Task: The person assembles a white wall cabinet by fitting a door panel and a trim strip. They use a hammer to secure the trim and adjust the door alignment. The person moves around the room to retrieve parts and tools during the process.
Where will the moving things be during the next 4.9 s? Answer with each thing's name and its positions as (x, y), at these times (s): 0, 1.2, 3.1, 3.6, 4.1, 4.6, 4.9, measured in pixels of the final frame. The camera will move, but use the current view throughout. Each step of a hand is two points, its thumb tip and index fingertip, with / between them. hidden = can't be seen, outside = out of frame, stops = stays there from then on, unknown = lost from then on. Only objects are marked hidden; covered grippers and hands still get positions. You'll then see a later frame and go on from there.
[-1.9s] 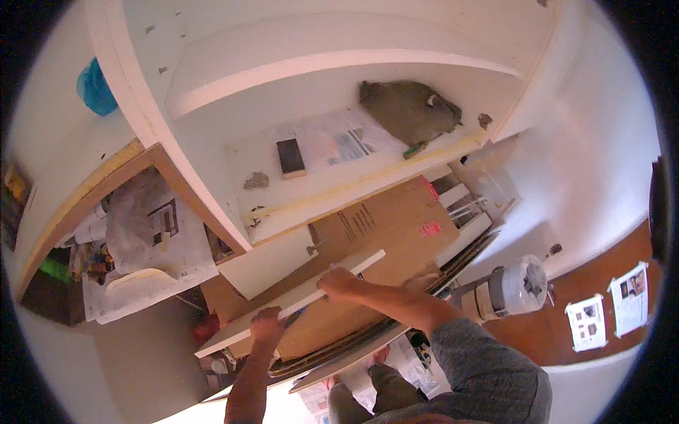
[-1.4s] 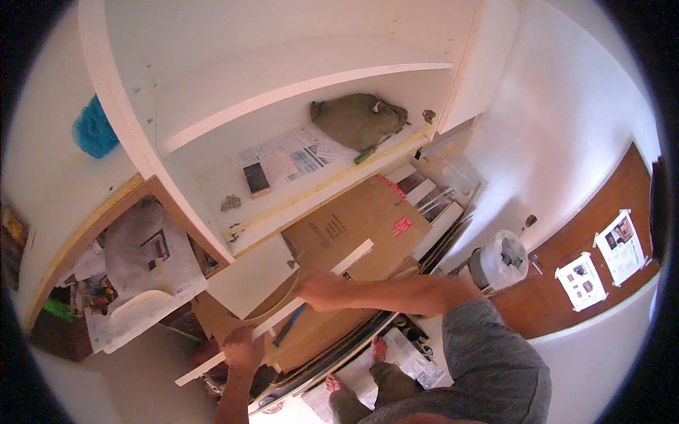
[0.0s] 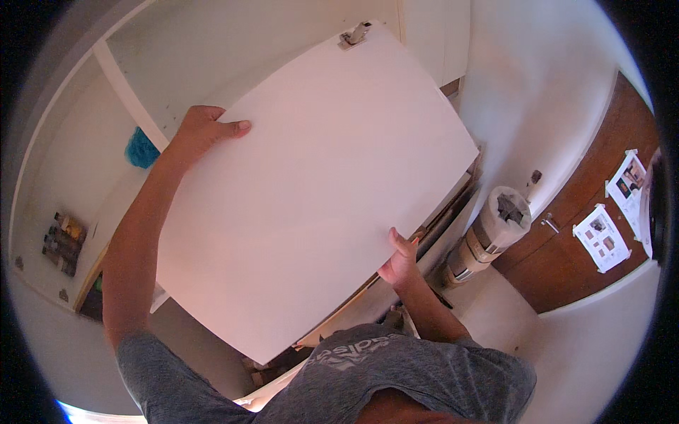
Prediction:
large white cabinet door with hinges: (313, 191) (325, 142) (320, 75) hidden hidden hidden hidden
left hand: (248, 128)/(230, 128) (283, 69)/(268, 76) (267, 267)/(261, 267) (253, 251)/(240, 245) (246, 236)/(231, 222) (265, 250)/(257, 240) (259, 251)/(256, 244)
right hand: (389, 231)/(376, 215) (417, 107)/(406, 95) (344, 52)/(341, 55) (362, 115)/(351, 119) (339, 237)/(339, 229) (269, 195)/(266, 185) (270, 202)/(268, 188)

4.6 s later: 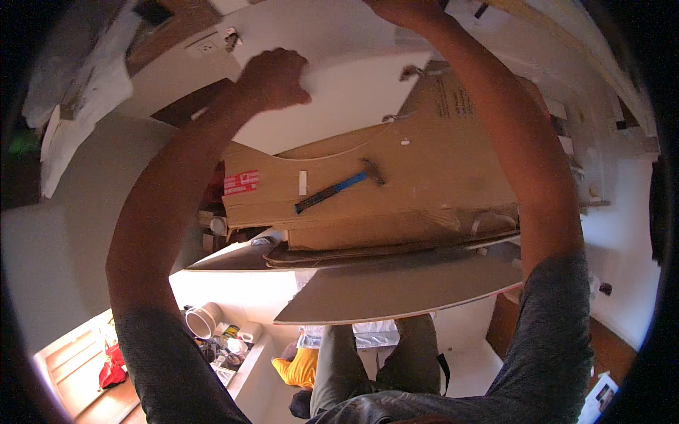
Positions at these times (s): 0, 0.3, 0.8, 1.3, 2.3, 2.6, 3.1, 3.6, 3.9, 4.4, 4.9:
small white cabinet door with hinges: (324, 103) (303, 105) (209, 206) (189, 345) (262, 409) (266, 419) (262, 421) (250, 412) (245, 415) (247, 379) (225, 347)
small white cabinet door with hinges: hidden (340, 34) (314, 59) (303, 92) (176, 299) (143, 366) (168, 353) (181, 319) (176, 309) (199, 285) (180, 273)
left hand: (301, 95)/(295, 67) (286, 95)/(288, 77) (145, 273)/(136, 249) (191, 408)/(182, 406) outside outside outside outside outside (245, 391)/(247, 394) (228, 357)/(232, 359)
right hand: outside (365, 14)/outside (349, 1)/outside (336, 86)/(325, 68) (210, 338)/(170, 275) (142, 403)/(119, 377) (155, 361)/(148, 349) (171, 325)/(166, 318) (164, 315)/(161, 307) (188, 284)/(187, 281) (174, 273)/(173, 269)

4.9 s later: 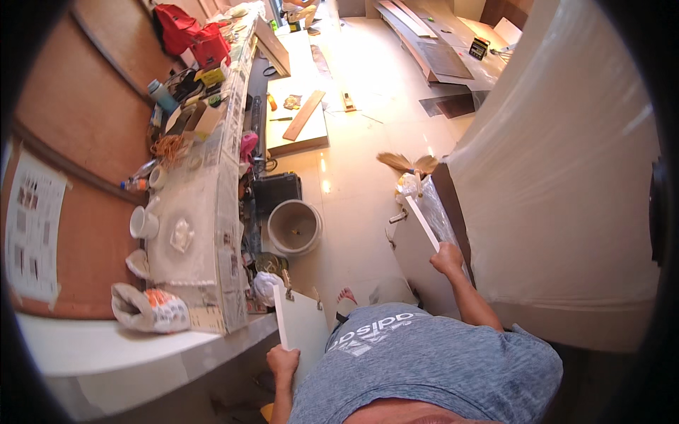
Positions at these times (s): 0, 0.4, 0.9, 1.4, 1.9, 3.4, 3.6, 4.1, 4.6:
small white cabinet door with hinges: (302, 331) (301, 219) (306, 134) (320, 83) (336, 65) (305, 32) (298, 36) (288, 45) (282, 51)
small white cabinet door with hinges: (422, 254) (398, 172) (399, 104) (418, 83) (406, 57) (366, 20) (363, 19) (349, 18) (336, 20)
left hand: (295, 351)/(287, 349) (289, 248)/(282, 250) (303, 151)/(296, 155) (316, 92)/(311, 97) (336, 72)/(330, 76) (303, 32)/(300, 34) (296, 39)/(292, 41) (286, 51)/(282, 54) (279, 55)/(275, 57)
right hand: (437, 257)/(439, 252) (412, 178)/(415, 176) (411, 104)/(417, 104) (426, 86)/(431, 87) (416, 60)/(419, 61) (373, 17)/(374, 18) (369, 15)/(370, 15) (355, 11)/(356, 12) (345, 11)/(344, 12)

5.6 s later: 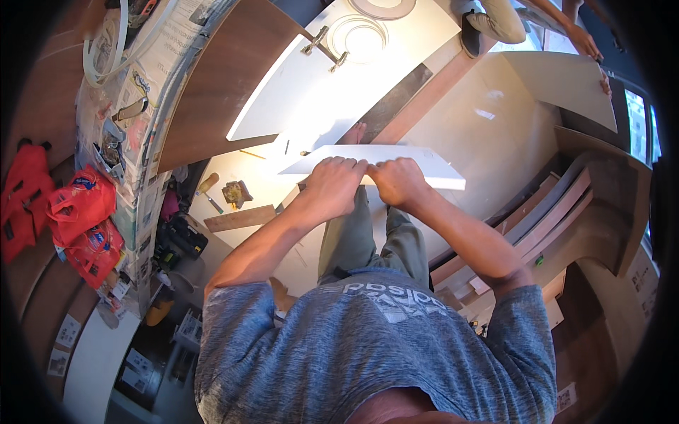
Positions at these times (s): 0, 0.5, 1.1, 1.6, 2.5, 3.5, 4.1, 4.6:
small white cabinet door with hinges: (377, 164) (334, 132) (297, 107) (293, 98) (299, 90) hidden hidden hidden
left hand: (351, 192)/(359, 165) (305, 159)/(304, 147) (278, 129)/(270, 123) (276, 116)/(269, 110) (268, 122)/(260, 107) (450, 196)/(438, 167) (496, 221)/(490, 194) (485, 253)/(484, 228)
right hand: (381, 183)/(375, 176) (335, 176)/(324, 159) (432, 221)/(435, 214) (432, 227)/(434, 221) (425, 235)/(428, 230) (464, 335)/(457, 328) outside outside

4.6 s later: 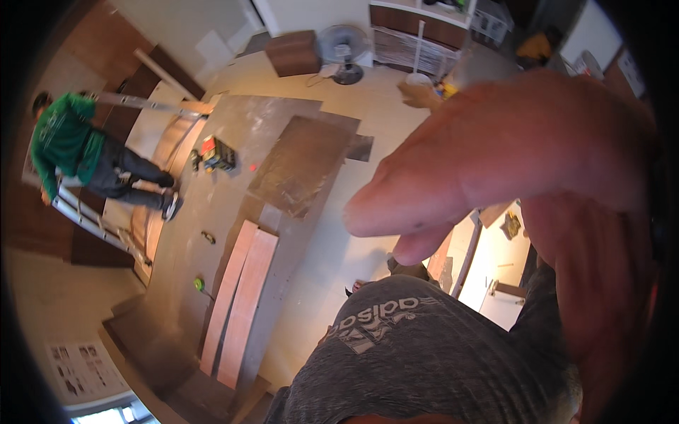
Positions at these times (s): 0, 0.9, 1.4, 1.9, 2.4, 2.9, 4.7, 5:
left hand: (321, 309)/(325, 316) (367, 169)/(381, 196) (368, 67)/(377, 77) (398, 122)/(392, 125) (426, 103)/(421, 108) (460, 77)/(455, 79) (486, 37)/(485, 45) (490, 43)/(485, 49)
right hand: (480, 339)/(420, 246) (526, 111)/(525, 122) (422, 244)/(414, 255) (494, 174)/(490, 183) (516, 131)/(515, 137) (519, 147)/(517, 153) (523, 53)/(524, 55) (516, 56)/(519, 58)

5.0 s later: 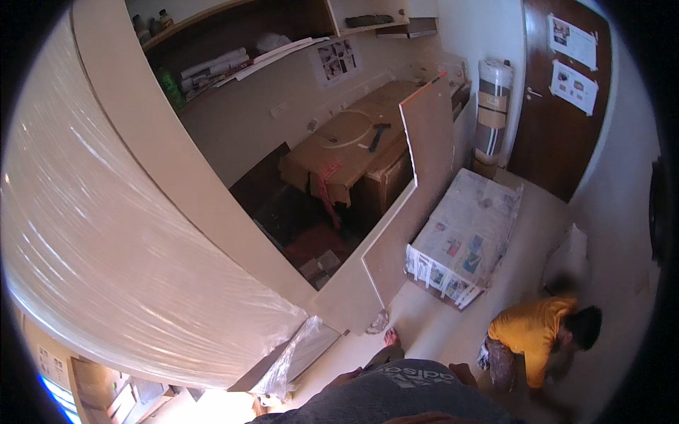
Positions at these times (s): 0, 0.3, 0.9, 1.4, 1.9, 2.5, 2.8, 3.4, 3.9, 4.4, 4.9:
curled white trim strip: (361, 134) (361, 134) (361, 134) (361, 134) (361, 134) (361, 134) (361, 134) (361, 134) (363, 133) (357, 125) (371, 70)
left hand: (360, 368)/(355, 370) (357, 333)/(353, 339) (354, 338)/(351, 342) (373, 334)/(367, 333) (365, 325)/(363, 336) (366, 324)/(367, 334) (371, 293)/(369, 301) (353, 180)/(346, 176) (335, 153)/(331, 150) (326, 145)/(322, 147) (357, 86)/(359, 80)
right hand: (448, 367)/(451, 371) (441, 332)/(445, 338) (435, 306)/(441, 310) (441, 293)/(448, 296) (449, 297)/(457, 299) (462, 310)/(469, 317) (474, 277)/(478, 288) (465, 223)/(477, 218) (472, 221)/(479, 216) (463, 197)/(468, 196) (485, 208)/(491, 215)

